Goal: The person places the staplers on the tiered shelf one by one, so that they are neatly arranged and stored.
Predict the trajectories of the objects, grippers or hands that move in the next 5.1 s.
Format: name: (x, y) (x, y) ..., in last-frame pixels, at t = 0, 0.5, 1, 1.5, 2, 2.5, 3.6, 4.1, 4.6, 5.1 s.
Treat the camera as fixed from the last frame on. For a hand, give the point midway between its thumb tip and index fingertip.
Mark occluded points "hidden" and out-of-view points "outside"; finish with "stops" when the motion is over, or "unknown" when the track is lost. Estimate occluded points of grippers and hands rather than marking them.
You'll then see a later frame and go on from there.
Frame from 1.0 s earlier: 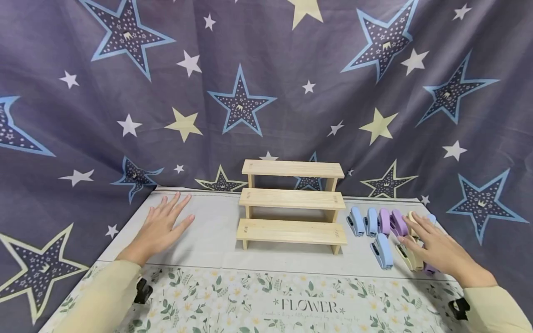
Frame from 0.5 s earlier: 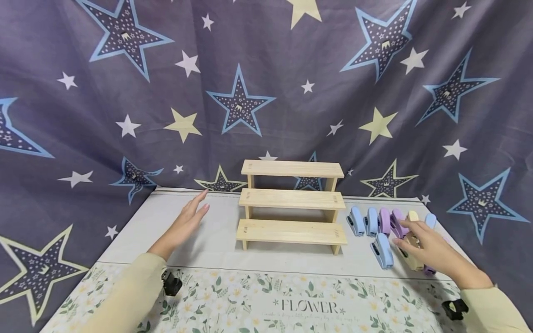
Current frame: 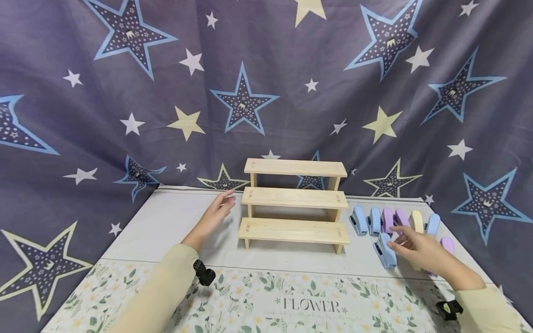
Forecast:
light blue stapler: (386, 251) (386, 251) (386, 250) (386, 249) (386, 246) (381, 229) (309, 189) (288, 170) (278, 158) (277, 156)
left hand: (228, 194) (236, 194) stops
right hand: (381, 236) (382, 244) (380, 252) (381, 255) (382, 252) (378, 236) (305, 197) (283, 175) (273, 163) (271, 159)

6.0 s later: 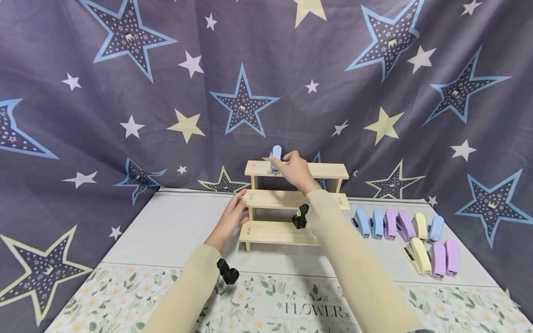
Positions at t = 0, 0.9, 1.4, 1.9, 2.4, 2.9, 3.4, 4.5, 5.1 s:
light blue stapler: (361, 221) (361, 221) (361, 221) (361, 221) (361, 226) (363, 228) (372, 207) (310, 161) (302, 160)
right hand: (272, 160) (325, 188) (350, 202) (356, 215) (357, 231) (359, 232) (367, 210) (308, 166) (297, 163)

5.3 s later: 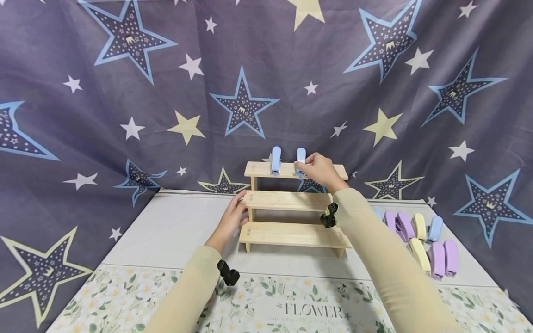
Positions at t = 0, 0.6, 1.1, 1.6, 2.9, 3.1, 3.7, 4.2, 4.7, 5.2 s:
light blue stapler: (378, 214) (378, 214) (378, 214) (378, 214) (378, 214) (381, 226) (378, 224) (375, 225) (374, 219) (374, 195)
right hand: (295, 164) (295, 164) (308, 168) (335, 176) (373, 215) (373, 217) (368, 226) (368, 228) (367, 219) (368, 197)

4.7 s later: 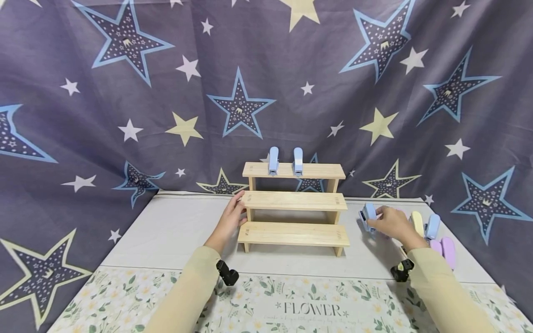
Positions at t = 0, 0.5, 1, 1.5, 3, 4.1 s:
light blue stapler: (369, 216) (369, 193) (352, 172) (329, 165) (321, 162) (321, 162)
right hand: (365, 218) (365, 196) (348, 176) (325, 168) (320, 165) (383, 220)

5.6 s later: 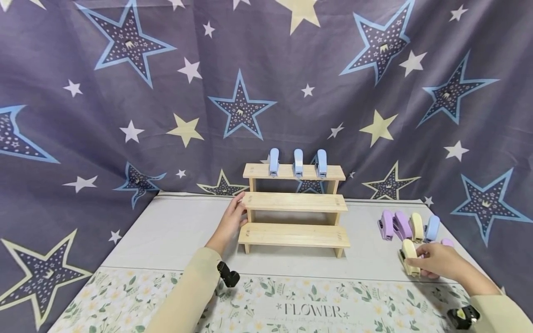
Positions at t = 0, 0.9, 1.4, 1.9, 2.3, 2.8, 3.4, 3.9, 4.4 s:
pale yellow stapler: (410, 257) (385, 227) (340, 211) (292, 199) (269, 195) (260, 191) stops
right hand: (403, 261) (381, 230) (335, 213) (290, 202) (266, 198) (256, 193) (253, 193) (258, 193) (287, 199)

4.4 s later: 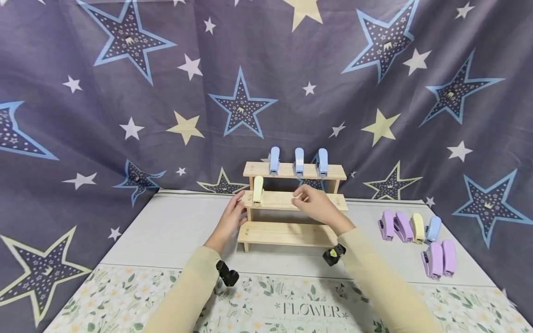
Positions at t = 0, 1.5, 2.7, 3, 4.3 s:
purple stapler: (387, 224) (388, 224) (388, 221) (379, 212) (296, 195)
right hand: (288, 198) (383, 223) (383, 224) (374, 213) (293, 198)

